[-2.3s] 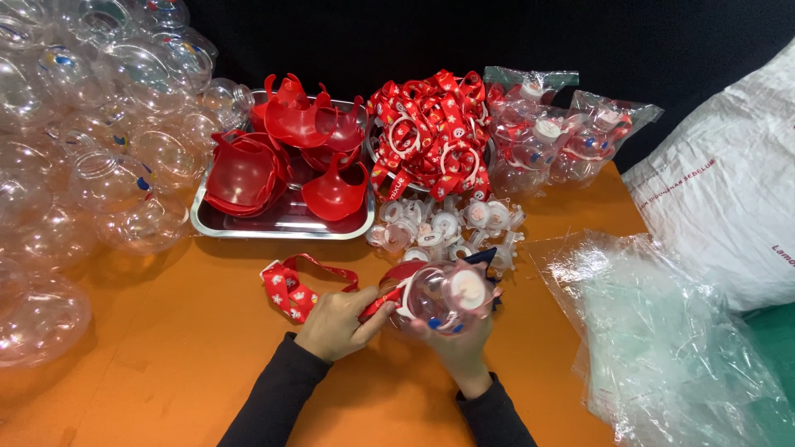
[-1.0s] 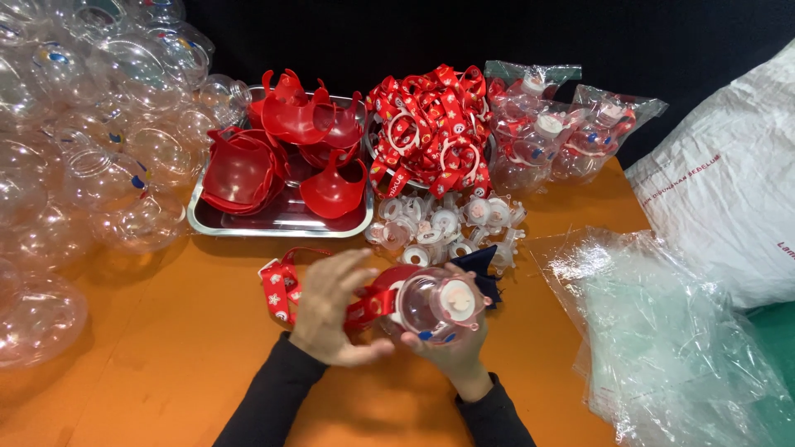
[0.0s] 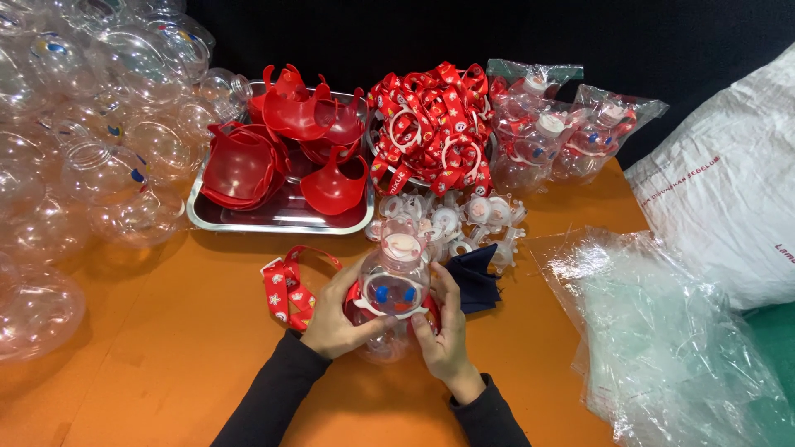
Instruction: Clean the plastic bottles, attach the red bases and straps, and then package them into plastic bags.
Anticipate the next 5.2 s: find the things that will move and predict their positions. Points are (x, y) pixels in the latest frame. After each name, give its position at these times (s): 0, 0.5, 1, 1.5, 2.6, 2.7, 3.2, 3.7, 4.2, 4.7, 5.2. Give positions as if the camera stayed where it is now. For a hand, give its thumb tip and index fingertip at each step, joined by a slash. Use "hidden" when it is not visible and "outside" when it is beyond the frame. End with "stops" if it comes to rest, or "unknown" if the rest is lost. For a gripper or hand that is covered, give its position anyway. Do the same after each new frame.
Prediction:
clear snowman bottle with red base and strap: (391, 298) (435, 277) (459, 280) (462, 277) (401, 300) (398, 303) (393, 314) (388, 310) (382, 283) (359, 298) (370, 291)
left hand: (394, 319)/(377, 252) (393, 345)/(363, 239) (329, 270)/(344, 270) (372, 321)/(368, 306) (341, 321)/(305, 255) (348, 318)/(344, 265) (379, 296)/(391, 281) (361, 266)/(345, 286) (322, 241)/(367, 247) (312, 242)/(337, 228) (339, 278)/(358, 251)
right hand: (415, 312)/(433, 265) (453, 280)/(448, 261) (524, 266)/(471, 248) (539, 271)/(485, 245) (411, 319)/(407, 277) (411, 320)/(404, 278) (405, 337)/(406, 282) (386, 343)/(416, 273) (375, 303)/(418, 254) (344, 330)/(388, 261) (408, 323)/(439, 254)

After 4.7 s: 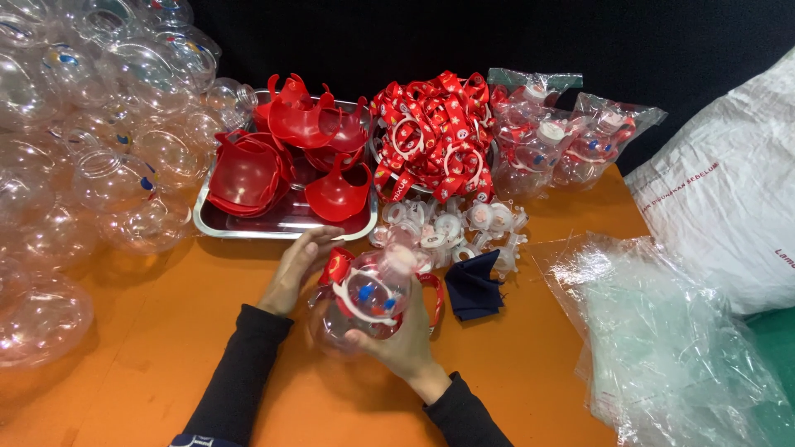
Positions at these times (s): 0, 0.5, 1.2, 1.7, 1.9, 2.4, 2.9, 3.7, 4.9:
clear plastic bag: hidden hidden hidden hidden hidden (612, 304) (608, 301) (430, 252) (288, 153)
left hand: (315, 246)/(339, 232) (341, 281)/(360, 255) (318, 264)/(363, 255) (322, 264)/(365, 259) (326, 261)/(363, 253) (320, 262)/(362, 257) (319, 261)/(357, 255) (354, 218)/(365, 231) (240, 213)/(247, 209)
right hand: (346, 332)/(389, 265) (409, 325)/(440, 257) (514, 278)/(525, 265) (544, 275)/(579, 257) (535, 275)/(533, 266) (548, 297)/(571, 303) (566, 284)/(597, 273) (389, 340)/(383, 332) (464, 289)/(466, 276)

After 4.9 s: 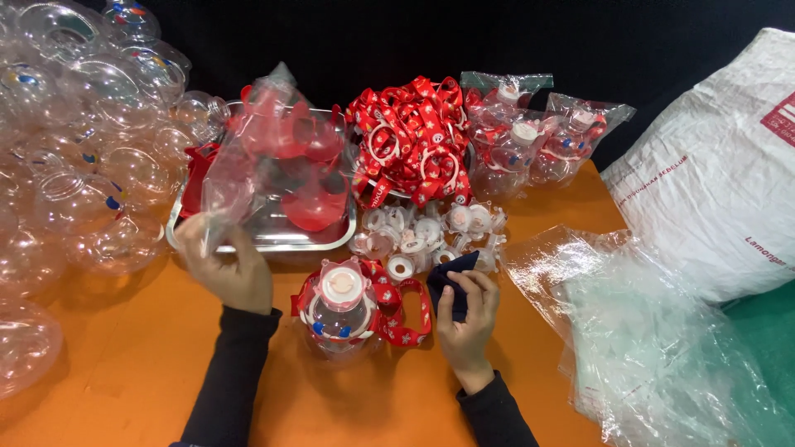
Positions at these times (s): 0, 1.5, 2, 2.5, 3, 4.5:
clear snowman bottle with red base and strap: (340, 313) (440, 308) stops
clear plastic bag: (267, 161) (238, 256) (227, 327) (272, 389) (257, 373) (248, 367)
left hand: (221, 224)/(228, 220) (287, 263)/(278, 258) (332, 288)/(323, 291) (328, 334)/(326, 296) (326, 381)/(306, 330) (330, 368)/(308, 321)
right hand: (450, 288)/(451, 276) (427, 354)/(471, 287) (436, 397)/(453, 377) (342, 350)/(350, 335) (357, 347)/(356, 337) (356, 382)/(349, 377)

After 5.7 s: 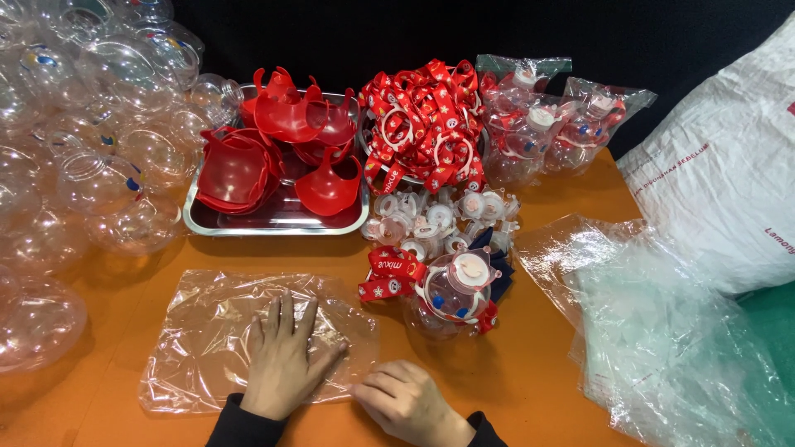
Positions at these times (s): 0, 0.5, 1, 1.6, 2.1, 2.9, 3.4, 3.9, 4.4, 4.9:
clear snowman bottle with red base and strap: (450, 296) (450, 296) (450, 296) (462, 297) (434, 307) (424, 291) (447, 248) (499, 244) (400, 300) (421, 298)
left hand: (344, 346)/(315, 295) (345, 351)/(323, 307) (348, 347)/(331, 301) (472, 347)/(447, 257) (339, 303)/(391, 233) (414, 312)/(423, 301) (381, 295)/(448, 314) (421, 302)/(420, 294) (411, 292)/(397, 273) (379, 343)/(359, 313)
right hand: (355, 392)/(357, 389) (356, 389)/(359, 388) (462, 328)/(503, 296) (502, 262)/(506, 248) (507, 271)/(481, 258) (516, 286)/(471, 258) (520, 285)/(507, 272) (580, 269)/(539, 227) (486, 281)/(446, 274) (491, 276)/(436, 257)

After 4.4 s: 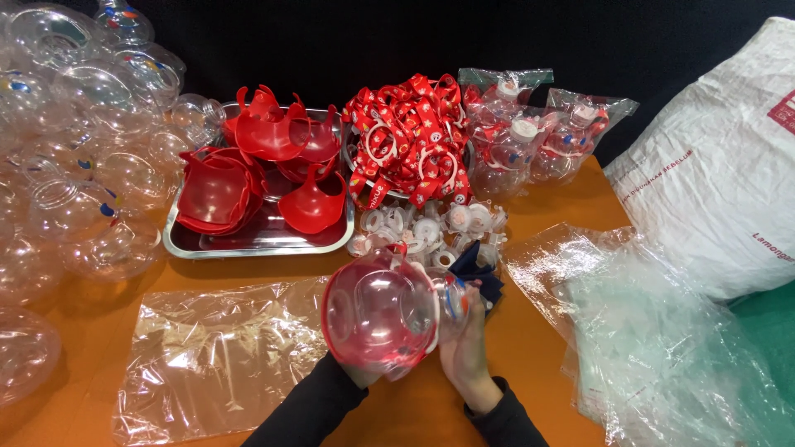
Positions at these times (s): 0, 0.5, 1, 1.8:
clear snowman bottle with red base and strap: (391, 312) (413, 308) (426, 292) (426, 258)
left hand: (402, 303)/(389, 284) (372, 355)/(352, 325) (402, 332)/(367, 286) (428, 345)/(372, 253)
right hand: (474, 290)/(436, 285) (479, 285)/(425, 268) (475, 288)/(436, 265) (492, 281)/(454, 261)

